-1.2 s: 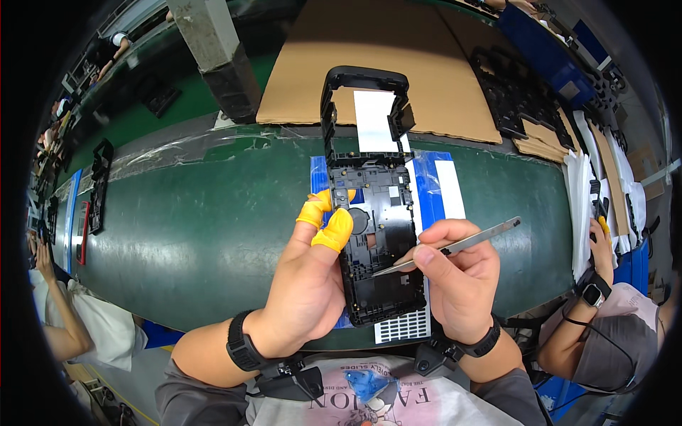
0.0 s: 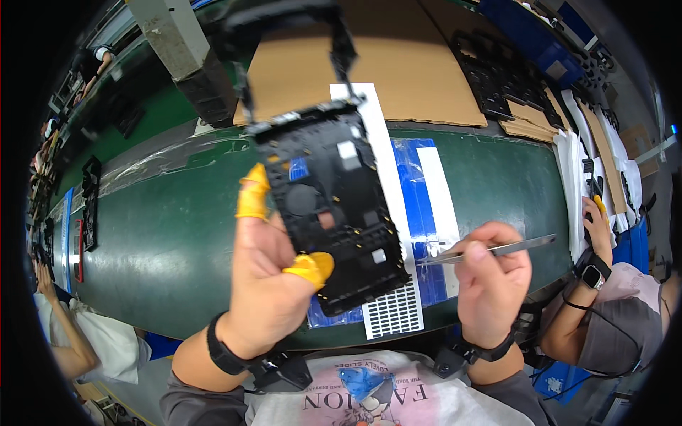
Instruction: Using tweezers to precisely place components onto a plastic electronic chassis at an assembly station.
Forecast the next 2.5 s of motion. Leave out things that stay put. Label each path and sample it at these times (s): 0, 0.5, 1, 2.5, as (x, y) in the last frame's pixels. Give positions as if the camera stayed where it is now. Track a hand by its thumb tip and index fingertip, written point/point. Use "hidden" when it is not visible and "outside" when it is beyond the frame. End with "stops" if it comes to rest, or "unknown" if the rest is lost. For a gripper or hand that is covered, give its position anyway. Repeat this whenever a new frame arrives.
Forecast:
black plastic chassis: (320, 179) (287, 181) (308, 182) (341, 201)
metal tweezers: (489, 251) (467, 254) (472, 250) (429, 220)
left hand: (320, 270)/(269, 161) (221, 190)/(260, 157) (260, 193)/(265, 157) (300, 212)/(316, 175)
right hand: (476, 255)/(482, 229) (440, 257)/(444, 240) (446, 256)/(450, 237) (396, 225)/(400, 200)

